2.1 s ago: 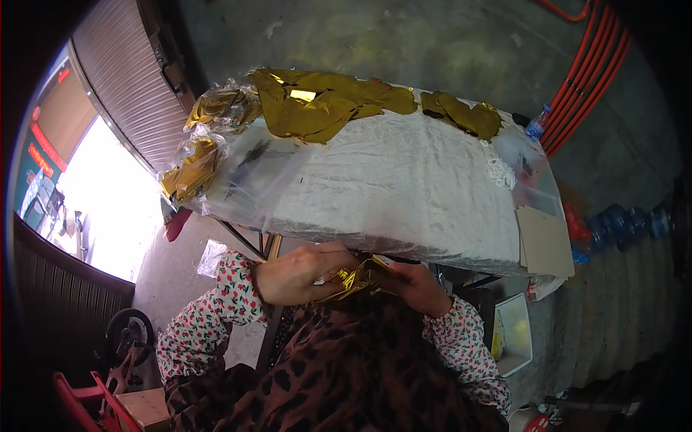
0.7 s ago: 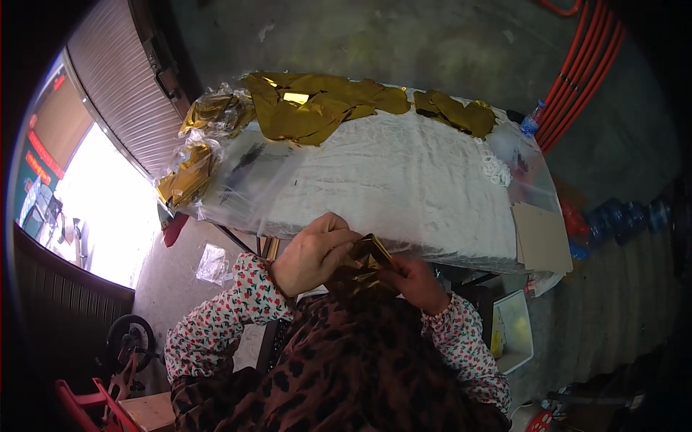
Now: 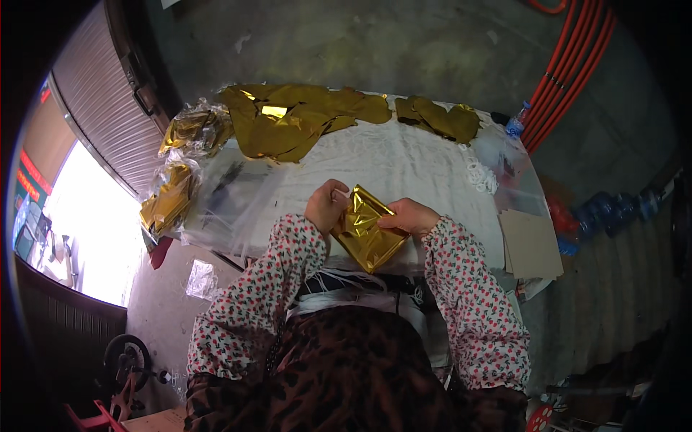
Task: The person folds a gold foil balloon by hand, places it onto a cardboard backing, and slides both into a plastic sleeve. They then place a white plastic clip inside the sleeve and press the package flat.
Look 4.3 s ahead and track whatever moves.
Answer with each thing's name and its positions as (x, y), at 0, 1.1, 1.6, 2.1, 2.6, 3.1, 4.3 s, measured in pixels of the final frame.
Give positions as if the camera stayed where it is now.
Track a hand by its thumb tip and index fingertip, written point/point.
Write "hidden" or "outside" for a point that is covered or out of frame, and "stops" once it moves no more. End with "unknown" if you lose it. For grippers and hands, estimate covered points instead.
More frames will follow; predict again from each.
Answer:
folded gold foil balloon: (369, 229) (376, 244) (376, 245) (364, 232) (352, 234) (379, 236) (332, 215)
cardboard backing sheet: (530, 245) (530, 245) (530, 245) (530, 245) (530, 245) (530, 245) (444, 209)
left hand: (345, 199)/(347, 192) (360, 234)/(366, 209) (367, 239)/(365, 205) (312, 207)/(303, 187) (347, 243)/(357, 236) (372, 244)/(378, 236) (324, 222)/(328, 210)
right hand: (375, 223)/(376, 224) (377, 232)/(378, 234) (375, 234)/(377, 237) (376, 228)/(374, 230) (373, 239)/(366, 238) (442, 243)/(449, 233) (423, 228)/(424, 224)

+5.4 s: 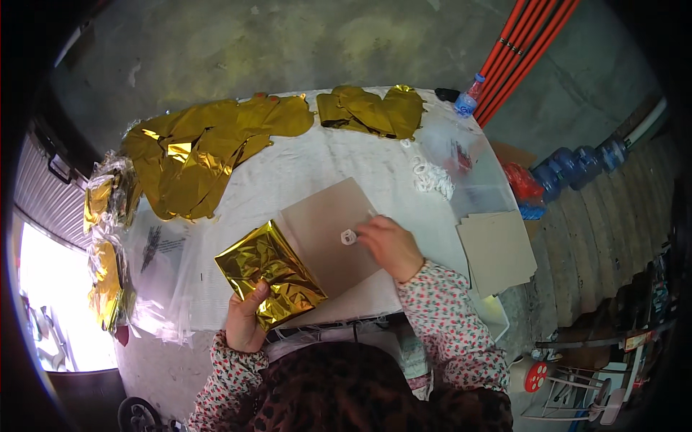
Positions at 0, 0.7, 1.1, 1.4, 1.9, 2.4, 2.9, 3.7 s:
folded gold foil balloon: (270, 274) (272, 267) (309, 254) (316, 255) (311, 256) (309, 260) stops
small white plastic clip: (348, 237) (323, 260) hidden hidden hidden hidden hidden hidden
left hand: (263, 282)/(266, 268) (264, 276)/(268, 260) (302, 260)/(307, 251) (312, 259)/(315, 250) (309, 257)/(312, 251) (309, 259)/(313, 254) (306, 257)/(313, 251) (292, 276)/(279, 225)
right hand: (362, 238)/(364, 227) (333, 272)/(334, 255) (369, 240)/(367, 234) (361, 226)/(355, 219) (322, 248)/(321, 218) (316, 259)/(316, 225) unknown

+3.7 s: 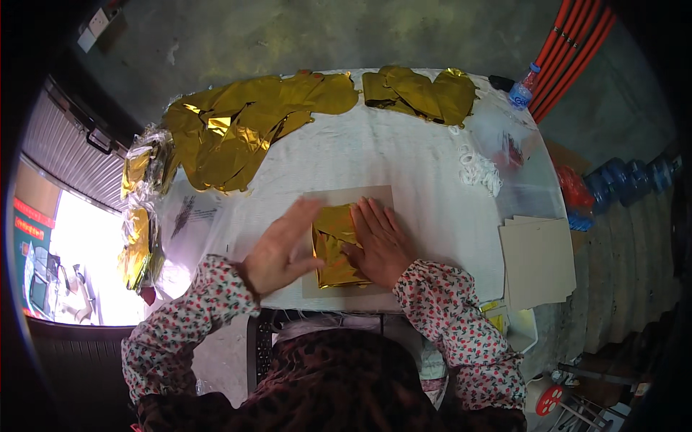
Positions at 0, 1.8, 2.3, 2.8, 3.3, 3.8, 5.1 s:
small white plastic clip: hidden hidden (311, 252) hidden hidden hidden (307, 271)
left hand: (318, 258)/(311, 204) (309, 250)/(313, 243) (296, 273)/(315, 261) (314, 248)/(323, 242) (331, 234)/(327, 231) (332, 243)/(330, 237) (314, 255)/(323, 253)

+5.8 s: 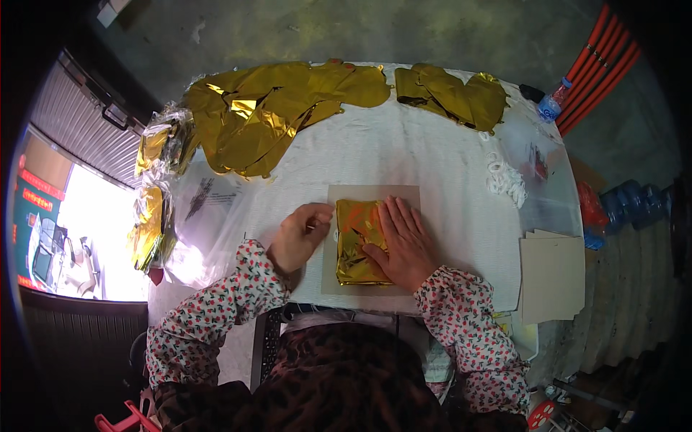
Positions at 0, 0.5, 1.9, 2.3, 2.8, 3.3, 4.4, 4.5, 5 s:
folded gold foil balloon: (364, 242) (366, 242) (364, 242) (364, 242) (364, 242) (364, 242) (379, 243) stops
left hand: (327, 229)/(332, 213) (347, 236)/(352, 222) (344, 288)/(347, 215) (325, 289)/(329, 261) (332, 291)/(336, 262) (343, 284)/(346, 210) (366, 290)/(367, 216) stops

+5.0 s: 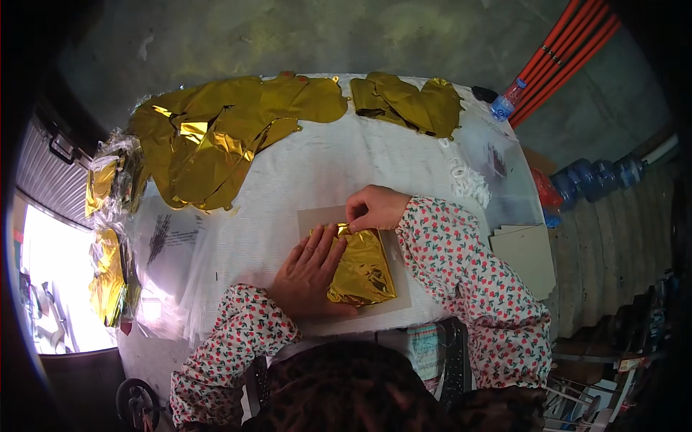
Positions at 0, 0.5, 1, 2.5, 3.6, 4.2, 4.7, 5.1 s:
folded gold foil balloon: (357, 265) (359, 267) (359, 266) (346, 264) (340, 258) (335, 317) (355, 273) (350, 303)
cardboard backing sheet: (353, 261) (353, 261) (353, 261) (353, 261) (353, 259) (343, 327) (354, 284) (346, 311)
left hand: (352, 312)/(342, 236) (350, 310)/(342, 236) (349, 311)/(343, 236) (344, 310)/(342, 235) (333, 273)/(335, 258) (313, 298)/(327, 283) (269, 272)/(283, 239) (308, 283)/(318, 279)
right hand: (352, 231)/(354, 224) (345, 234)/(349, 225) (343, 229)/(348, 224) (337, 282)/(351, 228) (335, 273)/(352, 220) (357, 308)/(351, 266) (376, 288)/(368, 276) (378, 308)/(364, 290)

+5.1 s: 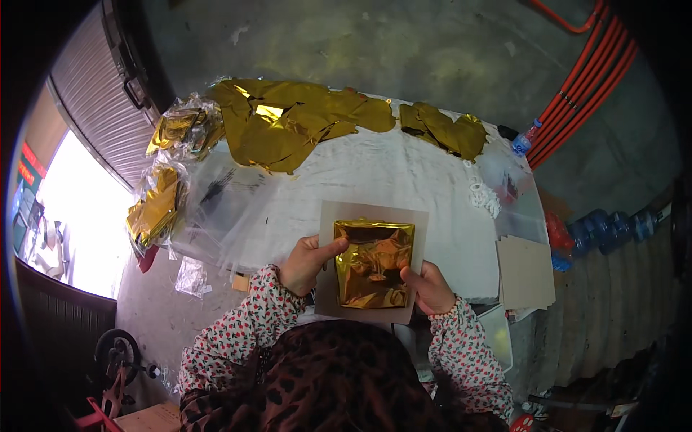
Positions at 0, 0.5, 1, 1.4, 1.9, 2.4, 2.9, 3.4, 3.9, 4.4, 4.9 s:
folded gold foil balloon: (373, 264) (422, 253) (431, 250) (431, 271) (429, 317) (428, 330) (430, 305) (419, 306) (419, 309) (419, 327) (422, 324)
cardboard backing sheet: (371, 262) (415, 255) (423, 252) (425, 272) (423, 320) (423, 336) (422, 308) (412, 308) (414, 310) (414, 332) (417, 329)
clear plastic sleeve: hidden (219, 206) (231, 208) (313, 236) (347, 248) (359, 256) (357, 263) (345, 257) (341, 255) (350, 258) (354, 254)
left hand: (344, 238)/(351, 240) (303, 230)/(305, 217) (223, 209)/(217, 208) (328, 270)/(318, 258) (326, 294)/(336, 280) (341, 306)/(353, 295) (344, 317)/(358, 307) (337, 295)/(353, 298) (320, 285)/(340, 290) (325, 281)/(343, 283) (327, 281)/(345, 279)
right hand: (396, 271)/(386, 258) (437, 261)/(432, 254) (448, 255)/(442, 245) (450, 276)/(447, 264) (449, 311)/(441, 304) (444, 324)/(434, 320) (445, 309)/(438, 302) (436, 310)/(430, 303) (437, 313)/(430, 304) stops

